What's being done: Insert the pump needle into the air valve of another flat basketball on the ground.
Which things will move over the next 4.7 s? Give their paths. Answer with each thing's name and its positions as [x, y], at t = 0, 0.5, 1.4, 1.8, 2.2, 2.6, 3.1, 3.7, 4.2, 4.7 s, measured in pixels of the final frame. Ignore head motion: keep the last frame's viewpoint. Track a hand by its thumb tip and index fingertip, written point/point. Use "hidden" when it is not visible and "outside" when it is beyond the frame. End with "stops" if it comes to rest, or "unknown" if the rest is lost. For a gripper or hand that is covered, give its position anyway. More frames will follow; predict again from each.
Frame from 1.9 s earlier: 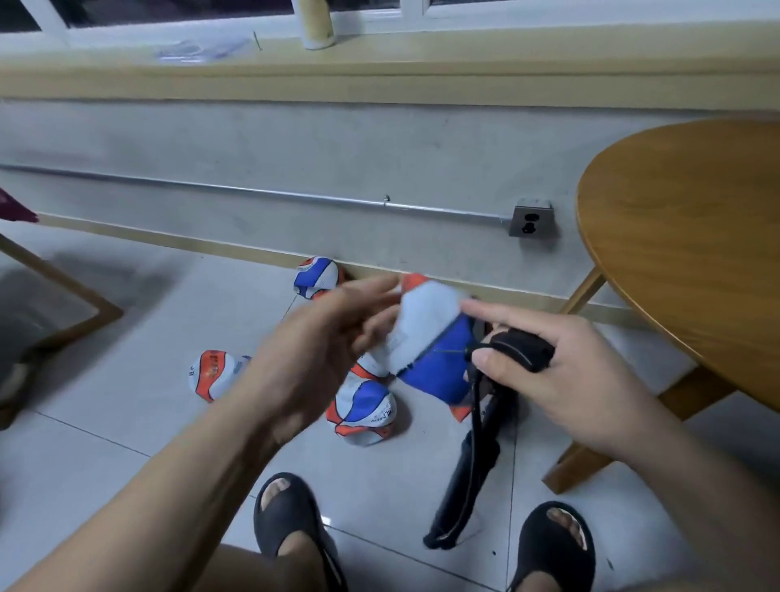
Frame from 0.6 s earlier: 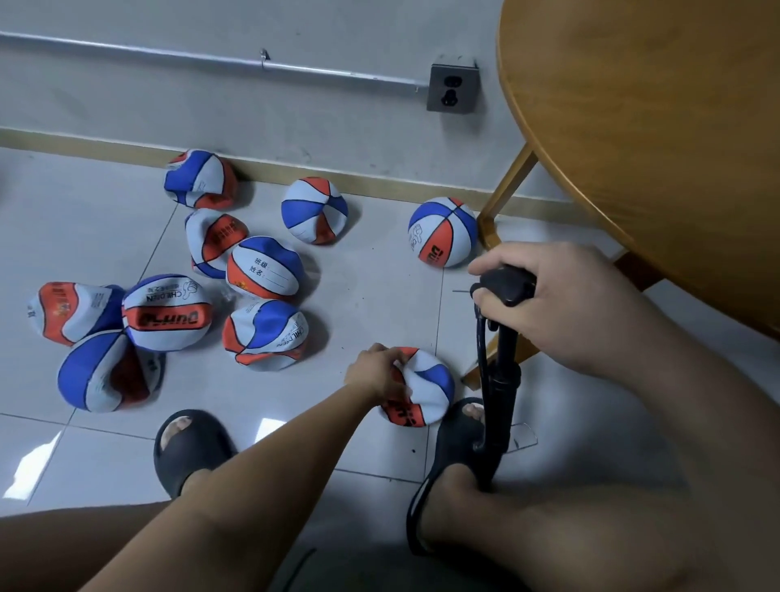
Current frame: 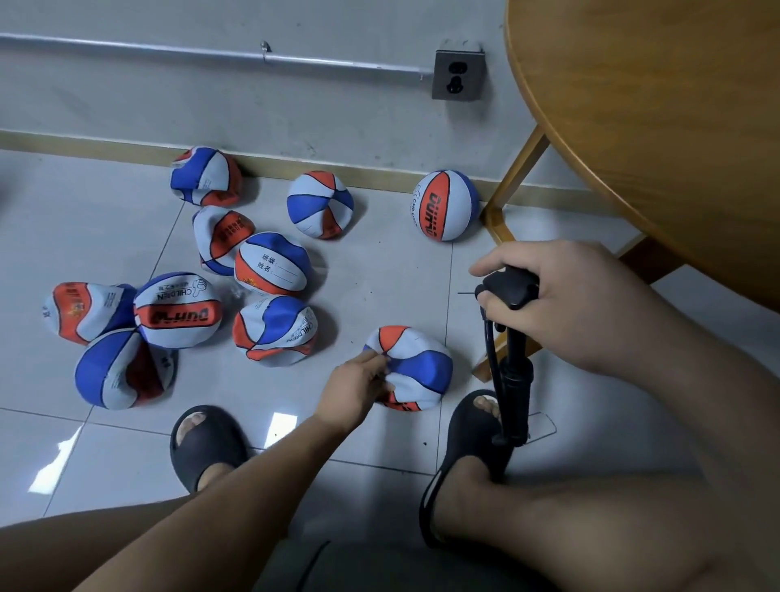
black hand air pump with hose: [514, 364] [492, 355] [465, 436] [461, 417] [473, 408] [458, 415] [440, 418] [438, 372] [420, 357] [413, 344]
red, white and blue basketball: [409, 367] [306, 253] [212, 173] [155, 242] [190, 200] [183, 173] [232, 137] [139, 167] [223, 221] [234, 224]
left hand: [381, 386]/[388, 375] [297, 277]/[280, 282] [248, 264]/[244, 180] [192, 187]/[202, 216] [171, 190]/[207, 209] [171, 190]/[200, 192] [294, 327]/[240, 116] [230, 230]/[183, 120] [280, 265]/[234, 149] [272, 266]/[231, 157]
right hand: [485, 296]/[476, 279] [476, 264]/[461, 201] [438, 269]/[374, 225] [431, 270]/[378, 185] [430, 275]/[383, 167] [417, 289]/[384, 180] [419, 281]/[383, 258] [407, 281]/[414, 243] [387, 247]/[412, 223] [389, 247]/[411, 231]

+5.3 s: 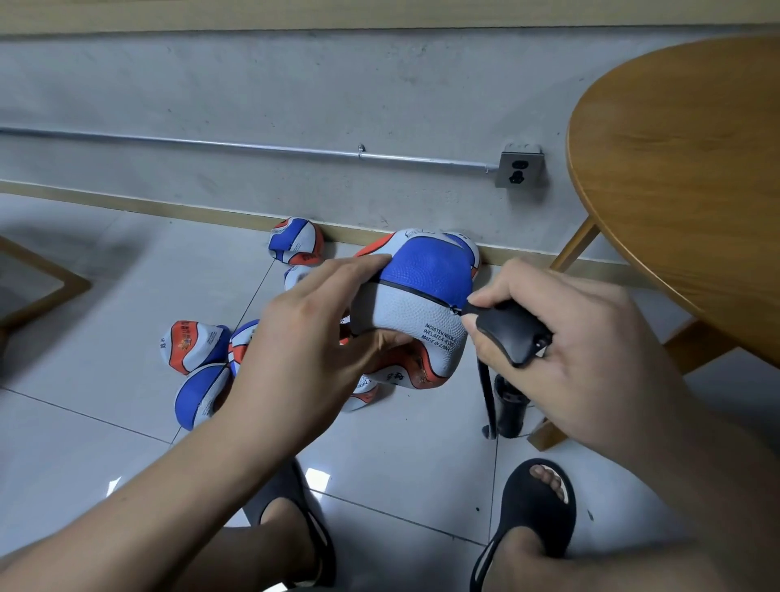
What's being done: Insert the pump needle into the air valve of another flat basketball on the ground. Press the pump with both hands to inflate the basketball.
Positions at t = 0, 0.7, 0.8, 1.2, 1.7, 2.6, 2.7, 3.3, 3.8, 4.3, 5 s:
black hand air pump with hose: [509, 388] [484, 384] [473, 390] [465, 389] [479, 418] [443, 458] [436, 460] [440, 456] [432, 452] [435, 458] [476, 446]
red, white and blue basketball: [412, 308] [419, 295] [418, 291] [413, 302] [414, 370] [412, 383] stops
left hand: [394, 326]/[388, 259] [397, 328]/[398, 260] [385, 329]/[394, 259] [401, 326]/[395, 268] [410, 377]/[394, 345] [439, 471]/[442, 478] [443, 470]/[438, 476] [444, 471]/[445, 463] [433, 474]/[440, 459] [429, 450]/[433, 432] [477, 447]/[477, 446]
right hand: [484, 321]/[493, 313] [464, 320]/[481, 315] [461, 317]/[483, 312] [444, 320]/[466, 307] [459, 365]/[482, 369] [453, 478]/[455, 461] [472, 483]/[468, 453] [438, 457]/[443, 445] [435, 449]/[444, 450] [433, 446]/[440, 455] [488, 453]/[483, 454]

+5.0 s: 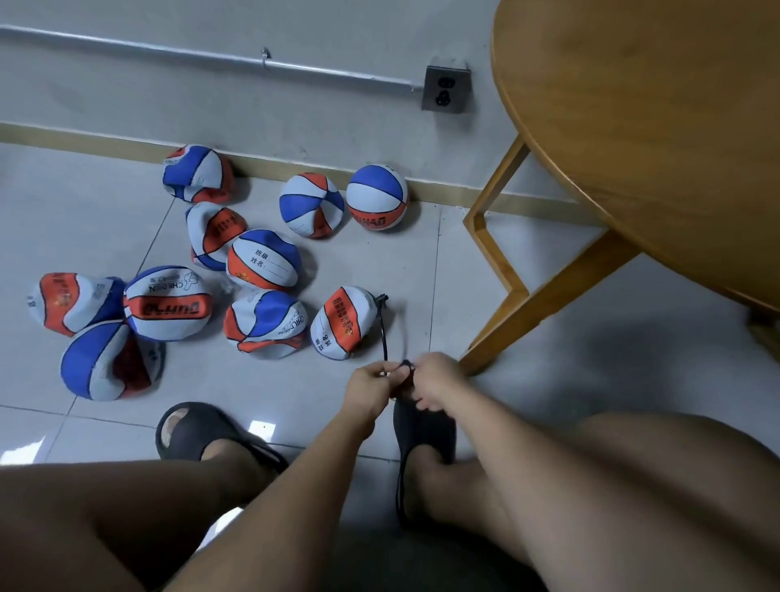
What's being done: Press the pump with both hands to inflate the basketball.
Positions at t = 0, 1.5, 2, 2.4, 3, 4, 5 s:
black hand air pump with hose: [405, 377] [398, 368] [394, 358] [396, 366] [398, 350] [408, 368] [397, 376]
left hand: [406, 377]/[406, 377] [393, 354]/[385, 368] [388, 339]/[384, 358] [390, 350]/[387, 372] [398, 326]/[393, 346] [407, 351]/[401, 373] [393, 355]/[392, 384]
right hand: [416, 382]/[412, 384] [406, 351]/[409, 367] [404, 339]/[406, 364] [405, 354]/[407, 374] [408, 329]/[411, 351] [414, 356]/[419, 374] [401, 362]/[406, 387]

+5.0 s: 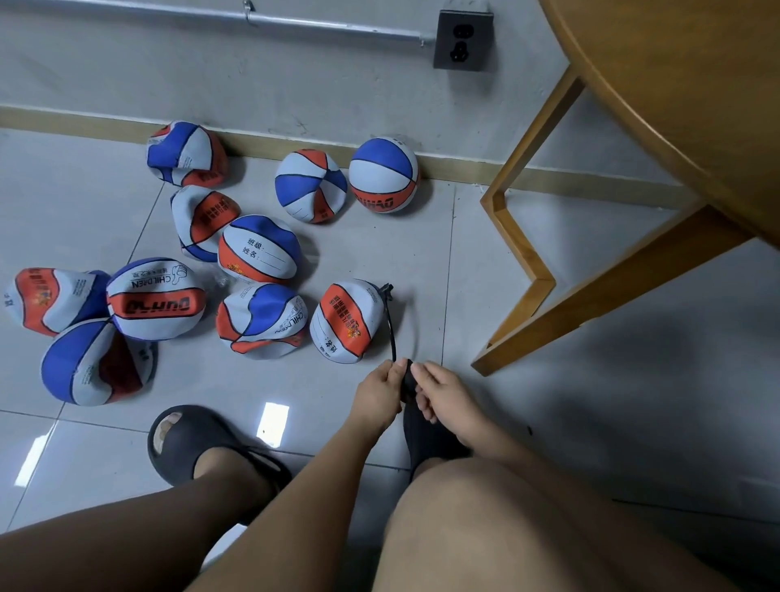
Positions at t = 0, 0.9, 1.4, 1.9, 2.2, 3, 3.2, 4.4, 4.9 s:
black hand air pump with hose: [407, 382] [397, 385] [410, 380] [392, 365] [402, 376] [406, 361] [407, 372] [397, 379] [397, 362]
left hand: [403, 358]/[402, 390] [388, 363]/[385, 392] [403, 352]/[399, 382] [378, 341]/[379, 370] [395, 358]/[394, 384] [404, 332]/[393, 361] [405, 350]/[395, 379] [390, 360]/[384, 389] [393, 328]/[384, 357]
right hand: [412, 366]/[418, 394] [399, 366]/[406, 391] [418, 357]/[422, 376] [392, 344]/[408, 370] [406, 361]/[419, 387] [415, 336]/[426, 366] [412, 356]/[422, 383] [404, 369]/[406, 389] [404, 333]/[410, 359]

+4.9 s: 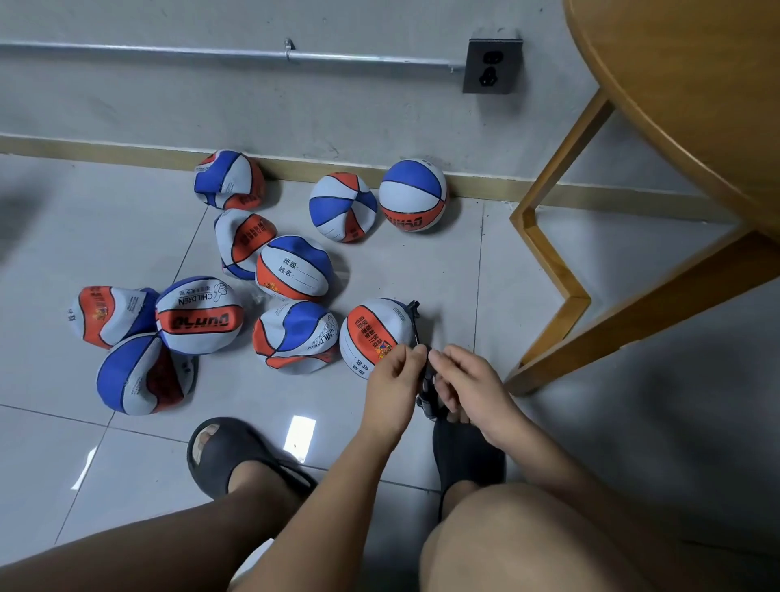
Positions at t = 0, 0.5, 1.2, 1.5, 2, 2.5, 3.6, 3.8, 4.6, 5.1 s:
black hand air pump with hose: [428, 381] [425, 398] [430, 392] [421, 400] [434, 380] [427, 401] [430, 400] [437, 384] [430, 399] [441, 389]
left hand: [423, 347]/[415, 376] [419, 381]/[413, 408] [427, 372]/[416, 399] [416, 384]/[405, 414] [428, 352]/[419, 384] [421, 382]/[416, 416] [428, 381]/[413, 413] [441, 355]/[423, 382] [426, 378]/[413, 410] [442, 366]/[427, 394]
right hand: [434, 352]/[441, 378] [426, 386]/[430, 410] [433, 374]/[444, 403] [422, 389]/[424, 417] [443, 356]/[443, 388] [433, 388]/[443, 412] [436, 390]/[445, 416] [448, 363]/[456, 389] [432, 388]/[438, 412] [448, 374]/[455, 399]

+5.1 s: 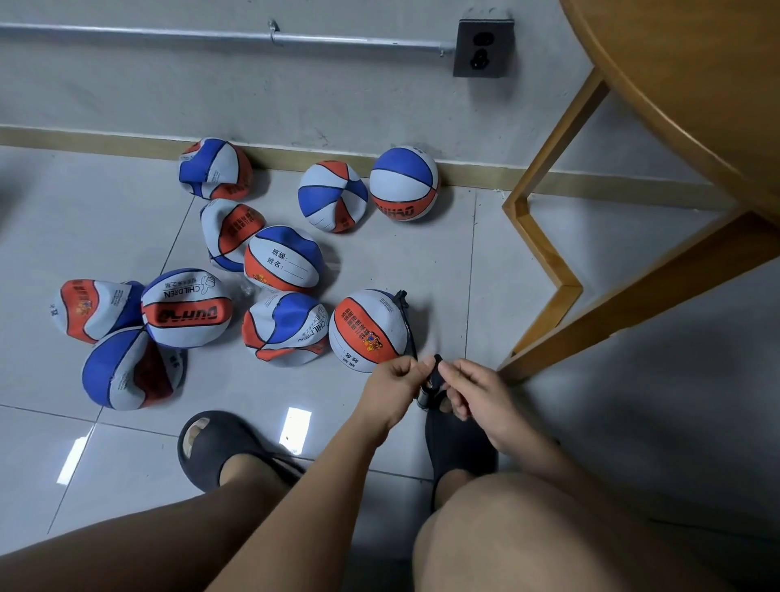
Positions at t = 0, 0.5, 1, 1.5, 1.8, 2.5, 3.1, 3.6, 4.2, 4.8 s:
left hand: [433, 356]/[419, 385] [419, 371]/[410, 397] [424, 358]/[410, 386] [421, 359]/[405, 387] [430, 345]/[419, 373] [433, 360]/[418, 386] [425, 367]/[411, 400] [438, 338]/[421, 362] [430, 371]/[415, 397] [430, 357]/[420, 385]
right hand: [440, 364]/[447, 389] [423, 370]/[439, 392] [430, 368]/[439, 395] [426, 367]/[434, 396] [437, 355]/[446, 386] [437, 366]/[447, 394] [433, 378]/[441, 404] [441, 344]/[453, 372] [434, 381]/[443, 408] [442, 363]/[443, 401]

